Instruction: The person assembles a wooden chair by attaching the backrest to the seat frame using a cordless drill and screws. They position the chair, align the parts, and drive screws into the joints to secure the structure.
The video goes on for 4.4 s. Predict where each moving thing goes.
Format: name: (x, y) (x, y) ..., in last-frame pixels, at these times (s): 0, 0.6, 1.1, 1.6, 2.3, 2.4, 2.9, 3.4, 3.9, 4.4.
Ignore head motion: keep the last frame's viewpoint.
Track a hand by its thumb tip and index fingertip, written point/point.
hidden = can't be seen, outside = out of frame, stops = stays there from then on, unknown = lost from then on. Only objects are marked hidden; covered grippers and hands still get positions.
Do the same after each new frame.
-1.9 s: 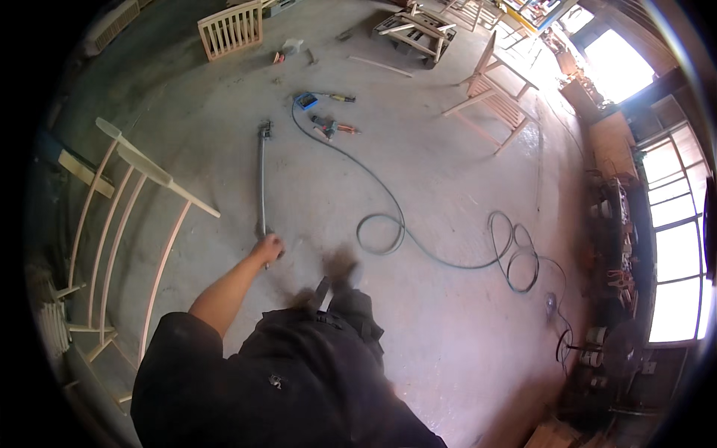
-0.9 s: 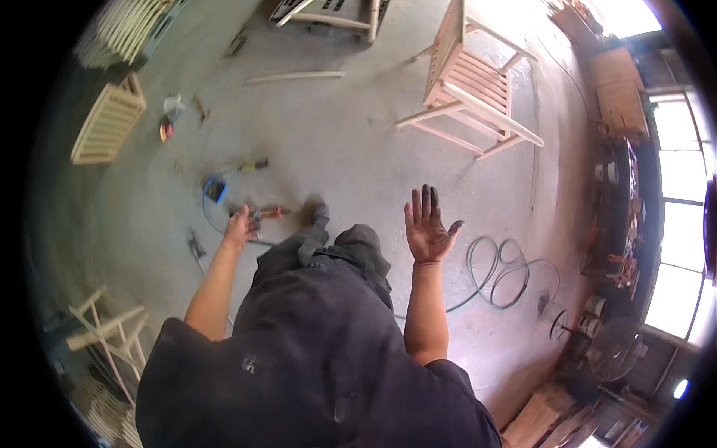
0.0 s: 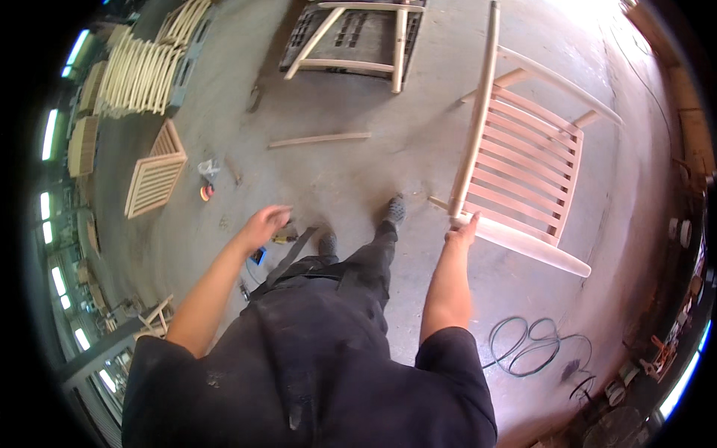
wooden slatted armchair: (510, 162) (504, 160) (484, 174) (402, 175) (398, 189) (398, 195) (407, 196) (414, 186) (423, 172) (428, 173)
left hand: (286, 218)/(289, 211) (225, 216)/(222, 220) (310, 98)/(313, 86) (383, 18)/(375, 38) (356, 90)/(359, 110) (357, 96)/(360, 116) (380, 114)/(379, 129) (383, 89)/(379, 106) (389, 56)/(386, 73) (391, 53)/(386, 69)
right hand: (482, 212)/(470, 216) (468, 216)/(464, 217) (440, 236)/(444, 242) (376, 263)/(377, 268) (319, 320)/(321, 310) (316, 324)/(319, 319) (334, 335)/(336, 329) (329, 323)/(332, 319) (330, 299)/(334, 294) (330, 298)/(335, 293)

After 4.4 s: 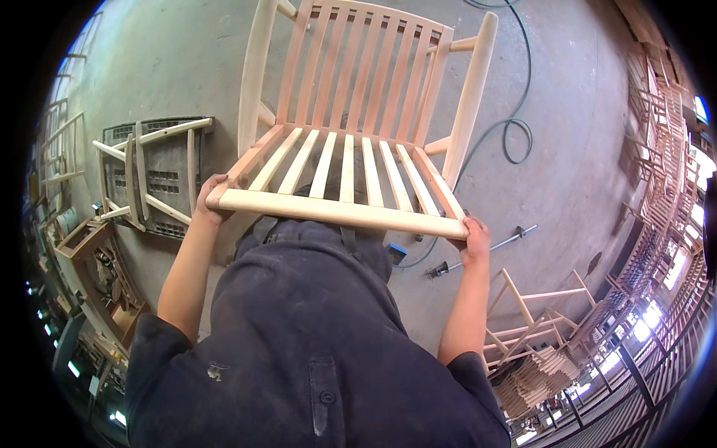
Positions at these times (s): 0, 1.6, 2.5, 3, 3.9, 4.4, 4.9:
wooden slatted armchair: (351, 132) (327, 170) (360, 173) (395, 178) (388, 197) (291, 240) (249, 240)
left hand: (225, 174)/(241, 175) (182, 216)/(195, 225) (228, 226)/(226, 211) (274, 204)/(299, 210) (269, 226)/(277, 233) (184, 250)/(178, 248) (167, 248)/(172, 246)
right hand: (467, 219)/(463, 213) (431, 254)/(450, 241) (481, 258)/(485, 249) (512, 254)/(513, 250) (486, 264)/(489, 259) (427, 319)/(442, 304) (369, 311)/(384, 299)

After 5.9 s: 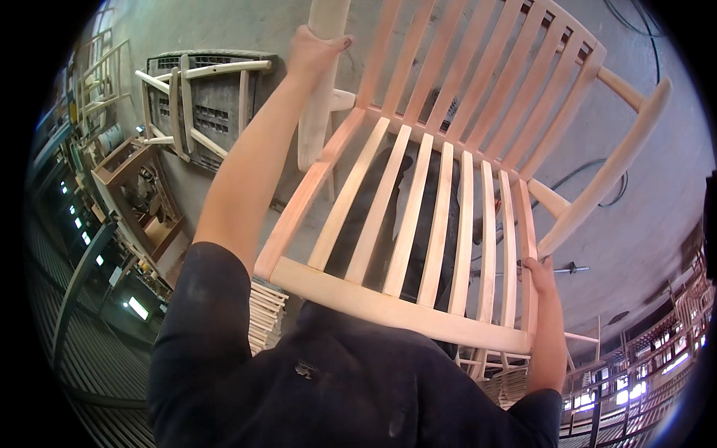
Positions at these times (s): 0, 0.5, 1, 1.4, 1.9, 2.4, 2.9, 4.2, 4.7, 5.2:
wooden slatted armchair: (446, 140) (463, 81) (482, 104) (473, 122) (548, 175) (585, 179) (550, 160) (392, 159) (413, 159) (444, 161)
left hand: (355, 42)/(323, 38) outside outside (320, 11)/(292, 10) (389, 215)/(385, 211) (472, 213)/(463, 203) (424, 170)/(427, 186) (279, 151)/(270, 151) (296, 149)/(285, 150) (323, 149)/(312, 150)
right hand: (526, 260)/(537, 250) (553, 258)/(564, 247) (551, 267)/(563, 254) (538, 256)/(552, 247) (579, 279)/(586, 272) (605, 272)/(608, 266) (582, 254)/(585, 254) (492, 269)/(500, 270) (503, 270)/(513, 273) (519, 268)/(531, 269)

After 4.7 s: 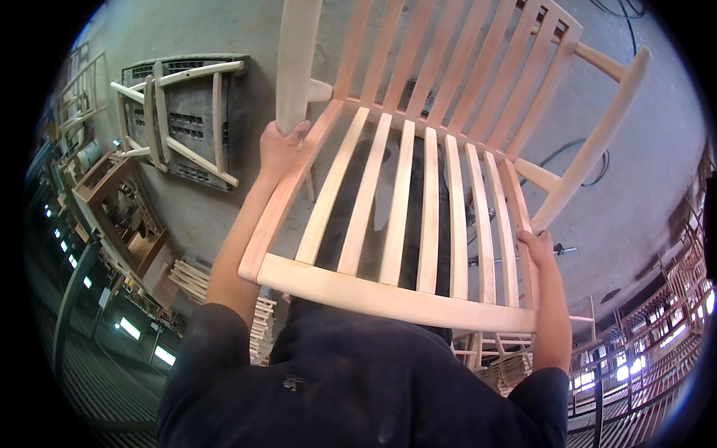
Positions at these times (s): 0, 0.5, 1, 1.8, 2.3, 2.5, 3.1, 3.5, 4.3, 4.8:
wooden slatted armchair: (428, 127) (456, 129) (478, 135) (479, 130) (491, 158) (527, 181) (628, 277) (624, 241) (661, 204) (643, 193)
left hand: (307, 123)/(292, 127) (335, 122)/(321, 125) (354, 124)/(339, 125) (339, 146)/(332, 143) (345, 176)/(346, 179) (379, 184)/(400, 194) (574, 321)/(560, 314) (579, 247)/(555, 236) (635, 126)/(627, 108) (611, 127)/(605, 108)
right hand: (521, 232)/(528, 236) (533, 231)/(542, 233) (545, 235)/(555, 236) (549, 236)/(557, 236) (556, 259)/(561, 263) (568, 256)/(568, 256) (625, 304)/(623, 294) (622, 279)/(634, 280) (657, 258)/(666, 261) (642, 241)/(653, 245)

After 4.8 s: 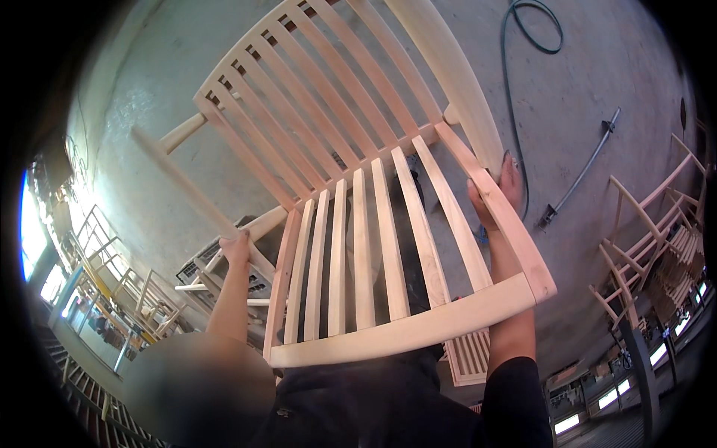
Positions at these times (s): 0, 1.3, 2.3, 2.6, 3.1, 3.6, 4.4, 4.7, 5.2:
wooden slatted armchair: (364, 166) (317, 223) (309, 212) (311, 208) (291, 214) (307, 247) (279, 291) (316, 254) (309, 242)
left hand: (246, 231)/(234, 231) (236, 268)/(225, 269) (221, 261)/(213, 261) (220, 259)/(213, 260) (212, 272)/(206, 271) (260, 336)/(273, 336) (275, 327)/(285, 325) (267, 316)/(277, 314) (247, 321)/(255, 321)
right hand: (474, 181)/(507, 155) (449, 236)/(488, 207) (409, 230)/(445, 204) (408, 226)/(443, 200) (388, 232)/(422, 201) unknown

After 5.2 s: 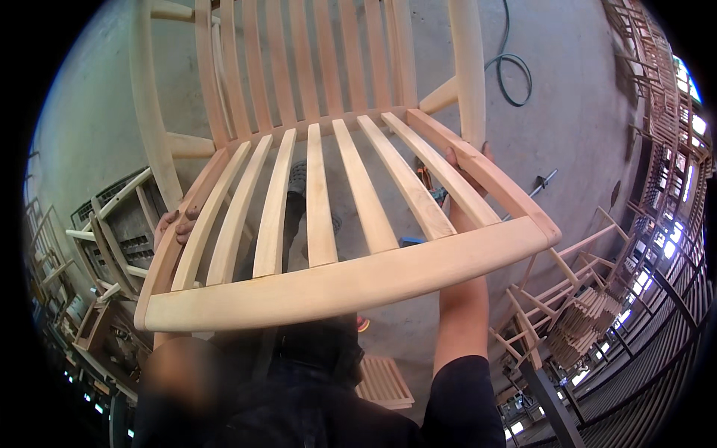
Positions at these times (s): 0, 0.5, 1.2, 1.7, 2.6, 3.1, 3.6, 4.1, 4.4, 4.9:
wooden slatted armchair: (319, 123) (336, 75) (294, 37) stops
teal cordless drill: hidden hidden (466, 159) (466, 159) (466, 159) (466, 159) (463, 169) (445, 211) (434, 174) (473, 114)
small metal screw: hidden hidden hidden hidden hidden hidden (298, 189) (324, 178) (397, 140) (499, 74)
left hand: (176, 210)/(188, 213) (221, 161)/(243, 158) (310, 100)/(322, 78) (354, 148)/(362, 129) (369, 180)/(372, 165) (360, 208)/(369, 198) (304, 196)/(301, 186) (324, 176)/(323, 169) (386, 133)/(391, 129) (499, 79)/(497, 79)

